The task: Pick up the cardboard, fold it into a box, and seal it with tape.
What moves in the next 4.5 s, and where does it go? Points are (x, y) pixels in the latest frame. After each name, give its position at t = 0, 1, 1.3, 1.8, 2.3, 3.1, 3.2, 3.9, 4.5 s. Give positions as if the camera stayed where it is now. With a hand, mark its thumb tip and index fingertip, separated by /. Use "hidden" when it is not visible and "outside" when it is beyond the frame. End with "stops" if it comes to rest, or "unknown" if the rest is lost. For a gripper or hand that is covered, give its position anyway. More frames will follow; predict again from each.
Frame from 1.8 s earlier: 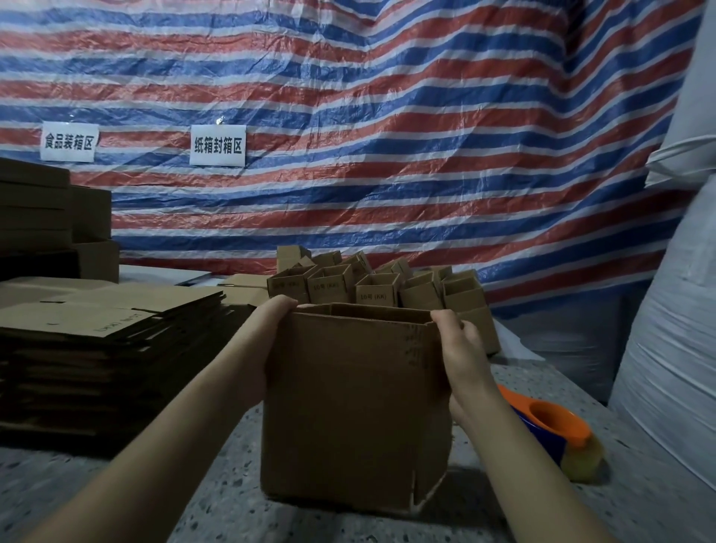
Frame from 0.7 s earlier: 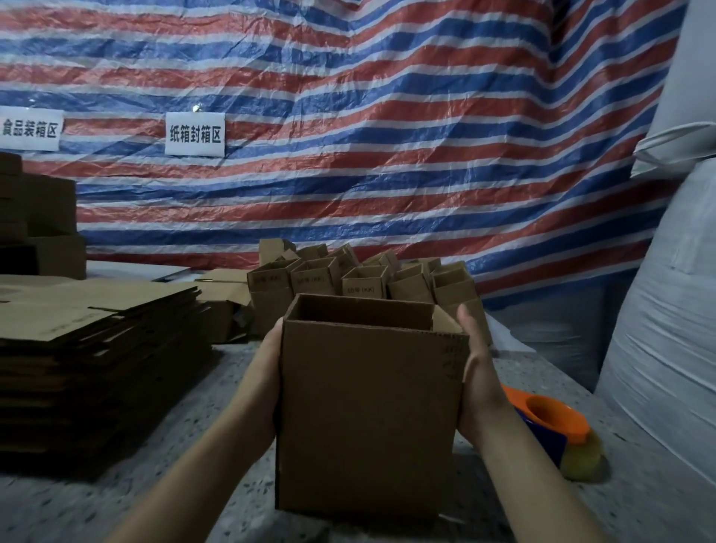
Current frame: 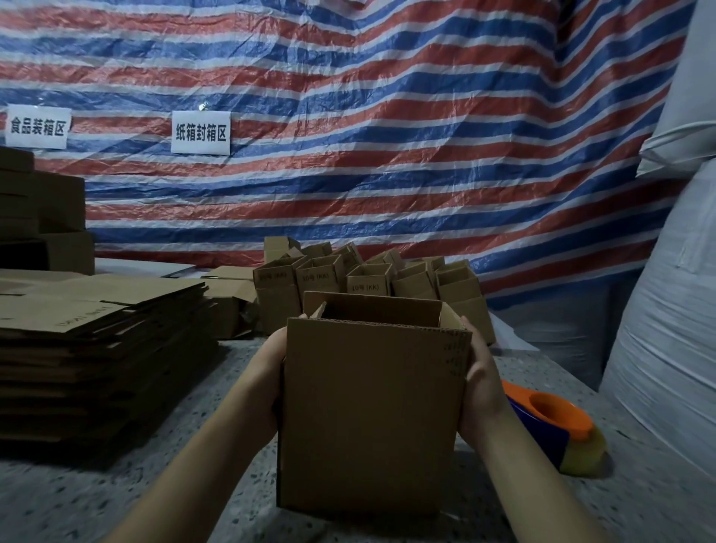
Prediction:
brown cardboard box: (371, 409) (369, 406) (370, 409) (369, 415) (367, 412) (366, 421) (367, 420) (364, 433) (369, 433)
left hand: (314, 329)/(334, 356) (311, 331)/(323, 332) (284, 317)/(328, 327) (330, 338)/(326, 334) (326, 342)/(311, 286) (329, 346)/(321, 333) (333, 330)/(330, 316) (408, 371)/(390, 326) (416, 385)/(392, 325)
right hand: (457, 321)/(432, 315) (426, 340)/(416, 354) (430, 339)/(417, 355) (446, 323)/(406, 335) (420, 348)/(428, 301) (425, 345)/(415, 346) (426, 344)/(415, 347) (387, 336)/(382, 302) (462, 328)/(470, 320)

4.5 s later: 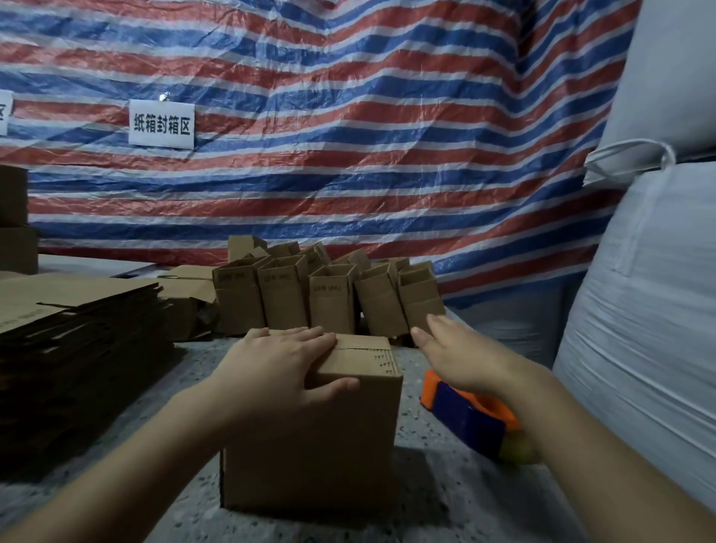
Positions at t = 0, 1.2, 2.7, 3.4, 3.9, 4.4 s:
brown cardboard box: (313, 431) (315, 429) (316, 404) stops
blue and orange tape dispenser: (475, 416) (445, 290) (348, 283) (347, 281) (372, 290) (364, 293)
left hand: (357, 384)/(343, 326) (358, 382)/(339, 311) (280, 291)/(303, 312) (282, 266)/(291, 274) unknown
right hand: (410, 328)/(421, 320) (459, 271)/(435, 285) (354, 242)/(349, 271) (351, 240)/(346, 264) (359, 246)/(362, 269) (347, 252)/(354, 272)

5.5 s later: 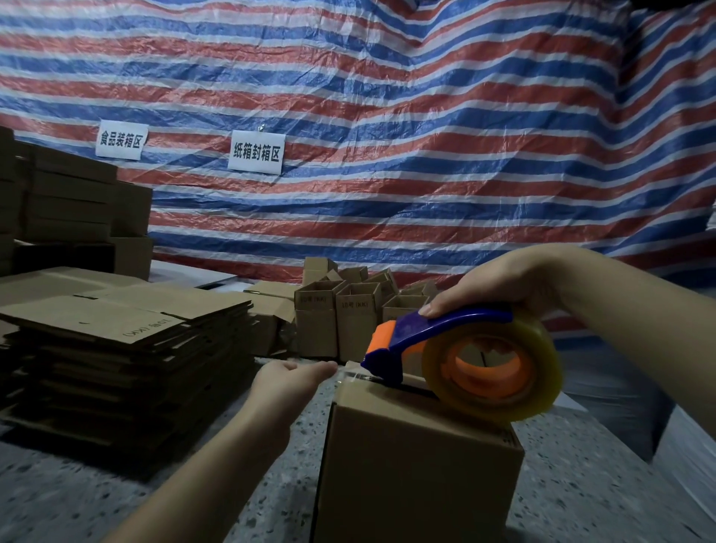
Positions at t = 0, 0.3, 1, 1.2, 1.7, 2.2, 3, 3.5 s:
brown cardboard box: (417, 465) (416, 470) (417, 470) (418, 470) (418, 471) (417, 476) (421, 479) (427, 487)
blue and orange tape dispenser: (473, 360) (472, 361) (473, 360) (472, 361) (471, 360) (521, 365) (545, 372) (557, 393)
left hand: (334, 360)/(323, 370) (339, 367)/(322, 385) (347, 373)/(345, 411) (345, 369)/(339, 413) (359, 372)/(377, 343) (361, 375)/(373, 350) (416, 408)/(395, 359) (454, 415)/(421, 349)
right hand: (424, 315)/(435, 333) (420, 318)/(438, 339) (422, 316)/(436, 337) (424, 316)/(435, 336) (422, 316)/(434, 336) (473, 320)/(479, 335) (498, 329)/(503, 341) (504, 348)/(519, 368)

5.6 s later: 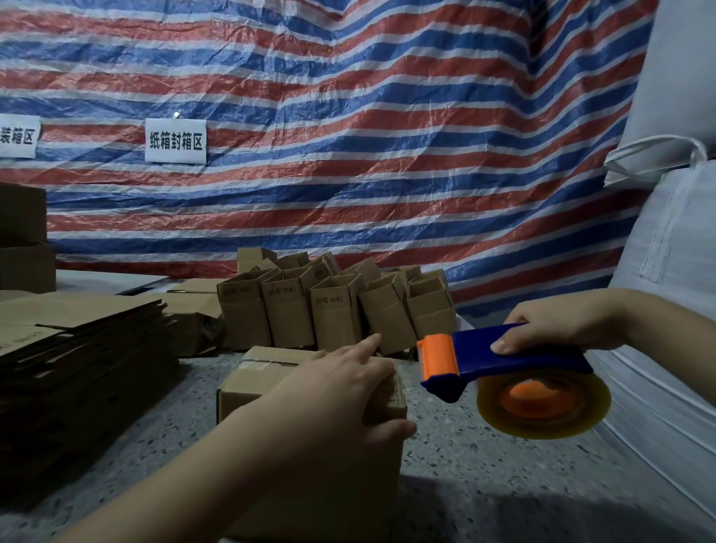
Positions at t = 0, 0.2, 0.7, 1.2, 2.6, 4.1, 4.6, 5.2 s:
brown cardboard box: (315, 450) (314, 451) (313, 451) (315, 450) (313, 450) (312, 454) (314, 449) (320, 372)
blue and orange tape dispenser: (520, 378) (516, 382) (517, 368) (536, 374) (472, 435) (478, 459) stops
left hand: (415, 428)/(405, 353) (420, 425)/(417, 352) (420, 420)/(414, 350) (418, 420)/(414, 353) (419, 420)/(417, 357) (416, 436)/(399, 318) (295, 298)/(272, 307) (234, 297)/(262, 326)
right hand: (487, 350)/(502, 367) (479, 354)/(497, 371) (459, 355)/(488, 340) (502, 353)/(514, 356) (438, 437)/(467, 439) (401, 350)/(364, 365) (412, 346)/(407, 411) (384, 352)/(370, 359)

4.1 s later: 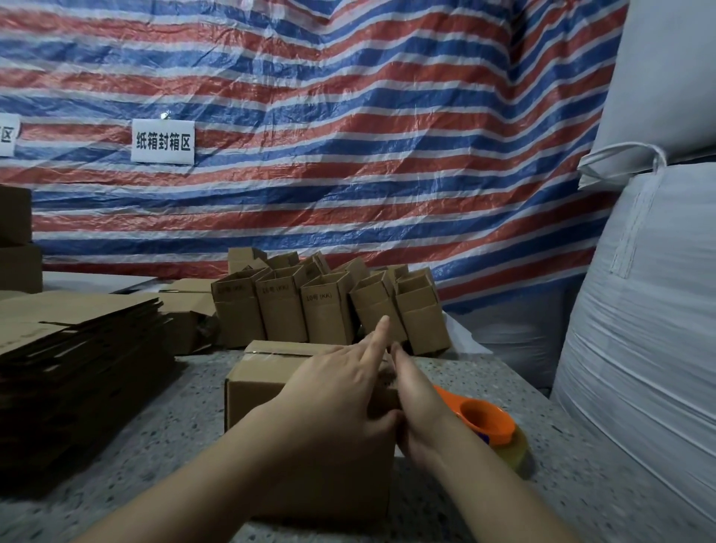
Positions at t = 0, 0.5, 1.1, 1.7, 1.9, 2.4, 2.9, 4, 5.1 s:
brown cardboard box: (313, 434) (314, 432) (319, 362) (324, 395) (324, 390) (328, 395) (329, 390) (369, 326) (371, 318)
left hand: (408, 412)/(392, 309) (296, 293)/(273, 303) (240, 293)/(264, 320) (259, 331)/(266, 334) (274, 383)/(262, 333) (277, 356)/(281, 345) (295, 402)/(289, 370) (369, 334)/(356, 327) (370, 330)/(366, 338)
right hand: (393, 339)/(359, 355) (402, 336)/(399, 396) (377, 342)/(364, 349) (366, 390)/(384, 360) (360, 393)/(381, 365) (364, 391)/(389, 368) (325, 387)/(371, 365) (368, 332)/(382, 311) (376, 329)/(384, 320)

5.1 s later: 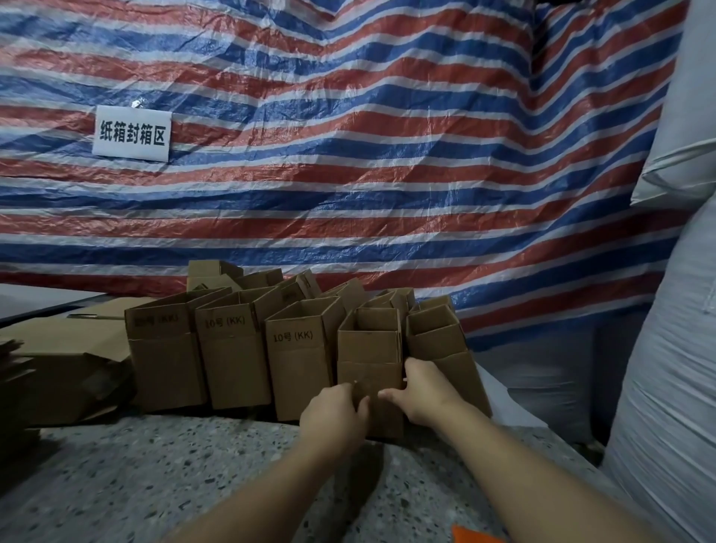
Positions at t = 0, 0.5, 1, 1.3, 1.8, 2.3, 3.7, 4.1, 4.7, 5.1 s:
brown cardboard box: (370, 372) (371, 370) (319, 442) stops
flat brown cardboard box blank: (8, 345) (8, 345) (8, 345) (8, 345) (8, 345) outside (99, 528) outside outside outside
left hand: (369, 392)/(362, 405) (367, 386)/(359, 402) (308, 420)/(290, 463) outside outside outside outside outside/(37, 416) outside/(64, 432) outside/(41, 462)
right hand: (378, 390)/(390, 374) (407, 386)/(401, 380) (336, 383)/(340, 427) (289, 530)/outside outside outside/(31, 329) (418, 251)/(398, 323) (462, 404)/(424, 488) (424, 421)/(425, 439) (437, 441)/(408, 465)

